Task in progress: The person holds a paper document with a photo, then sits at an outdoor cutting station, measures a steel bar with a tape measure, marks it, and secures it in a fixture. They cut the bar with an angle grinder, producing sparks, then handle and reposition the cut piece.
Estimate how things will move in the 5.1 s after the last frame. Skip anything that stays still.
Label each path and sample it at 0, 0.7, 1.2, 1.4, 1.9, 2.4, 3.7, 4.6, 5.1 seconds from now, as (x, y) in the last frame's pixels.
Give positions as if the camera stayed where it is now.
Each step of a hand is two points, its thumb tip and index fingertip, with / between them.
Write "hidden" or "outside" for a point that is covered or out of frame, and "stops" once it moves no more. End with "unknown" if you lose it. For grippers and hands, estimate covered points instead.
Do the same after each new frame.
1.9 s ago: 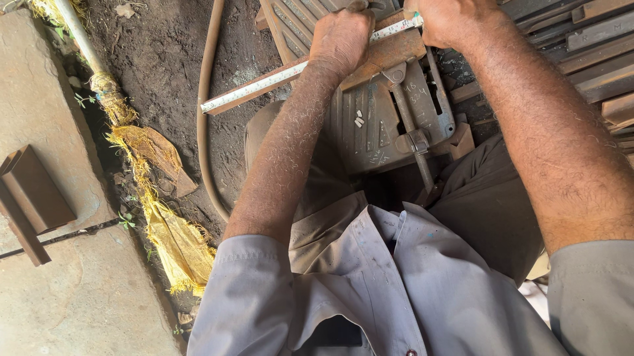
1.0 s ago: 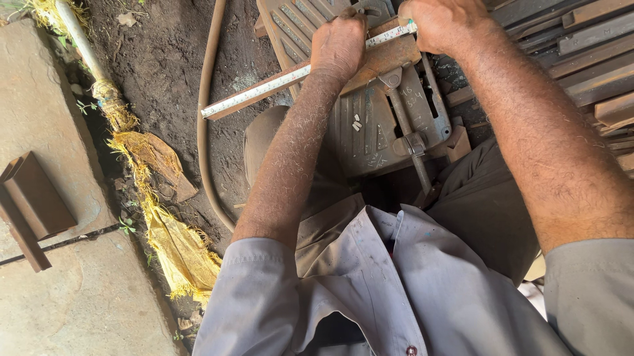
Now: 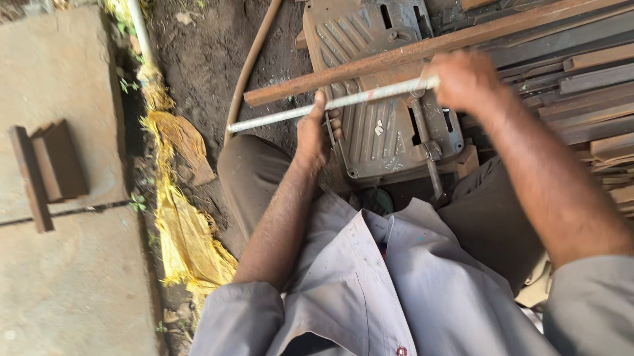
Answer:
white tape measure: (436, 81) (376, 159) (378, 151) stops
long rusty steel bar: (436, 45) (436, 45) (436, 45) (436, 45) (438, 40) (454, 28) (438, 36) (436, 33) (433, 33)
thin white chalk stick: (330, 131) (359, 124) (380, 119) (379, 114) (416, 78) (414, 51) (421, 65) (412, 62) (411, 61)
left hand: (317, 93)/(332, 104) (349, 123)/(353, 123) (381, 109)/(387, 102) (381, 109)/(378, 95) (332, 72)/(316, 69) (334, 70)/(323, 63) (360, 81)/(343, 72) stops
right hand: (435, 82)/(418, 77) (365, 160)/(367, 146) (367, 127)/(367, 114) (372, 124)/(366, 109) (410, 83)/(407, 75) (403, 52)/(402, 42) (412, 62)/(411, 55) (405, 57)/(406, 53) (407, 57)/(407, 54)

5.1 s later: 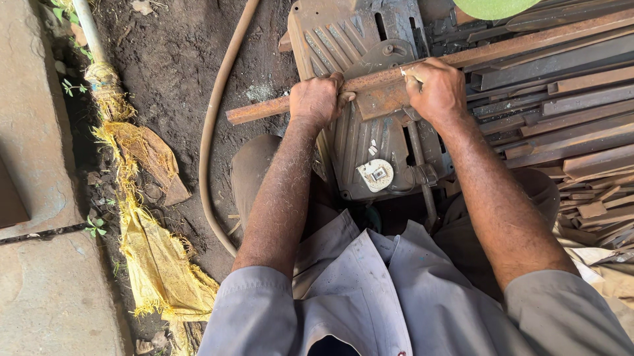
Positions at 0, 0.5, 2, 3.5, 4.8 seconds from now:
long rusty steel bar: (446, 61) (426, 69) (431, 61) (453, 54) (458, 54)
thin white chalk stick: (408, 76) (351, 146) (366, 134) stops
left hand: (356, 96)/(335, 85) (351, 97)/(335, 83) (319, 109)/(304, 94) (346, 102)/(319, 91) (353, 98)/(326, 90)
right hand: (407, 75)/(407, 71) (355, 153)/(356, 144) (481, 43)/(481, 53) (519, 47)/(494, 47) (522, 51)/(504, 50)

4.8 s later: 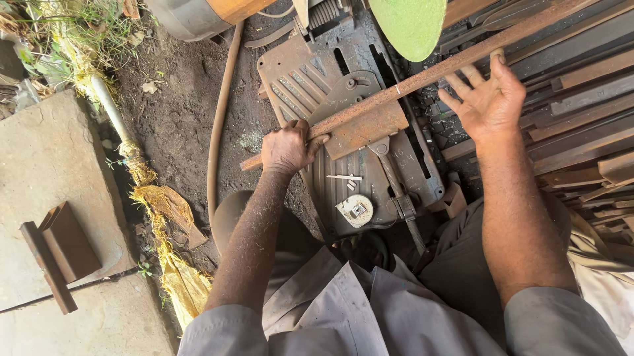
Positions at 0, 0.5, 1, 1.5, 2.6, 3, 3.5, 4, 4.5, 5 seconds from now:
long rusty steel bar: (428, 76) (432, 74) (441, 65) (427, 66) (472, 58) (440, 68) (425, 70) (421, 72) (423, 72) (428, 74)
orange chop saw head with green disc: (406, 20) (406, 20) (406, 20) (406, 20) (406, 20) (406, 20) outside outside outside outside
left hand: (328, 138)/(302, 134) (331, 138)/(307, 132) (334, 133)/(321, 125) (344, 120)/(337, 121) (340, 127)/(321, 123) (336, 126)/(319, 122) (337, 126)/(319, 122) (335, 128)/(317, 122) (324, 128)/(317, 122) (324, 131)/(316, 123)
right hand: (500, 61)/(496, 51) (492, 53)/(490, 43) (432, 89)/(431, 78) (387, 119)/(402, 90) (379, 146)/(374, 117) outside outside outside outside outside

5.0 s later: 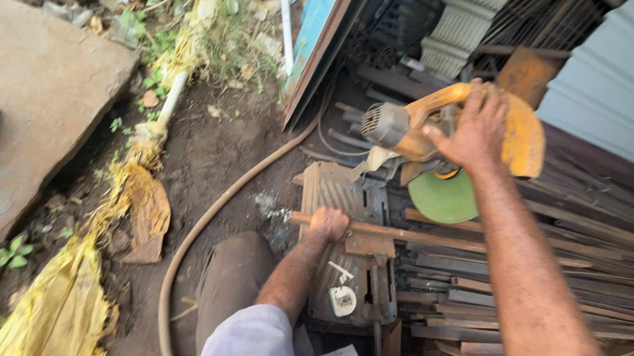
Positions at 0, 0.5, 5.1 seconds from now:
long rusty steel bar: (436, 240) (438, 240) (381, 239)
left hand: (349, 235)/(341, 227) (354, 236)/(341, 224) (336, 240)/(317, 224)

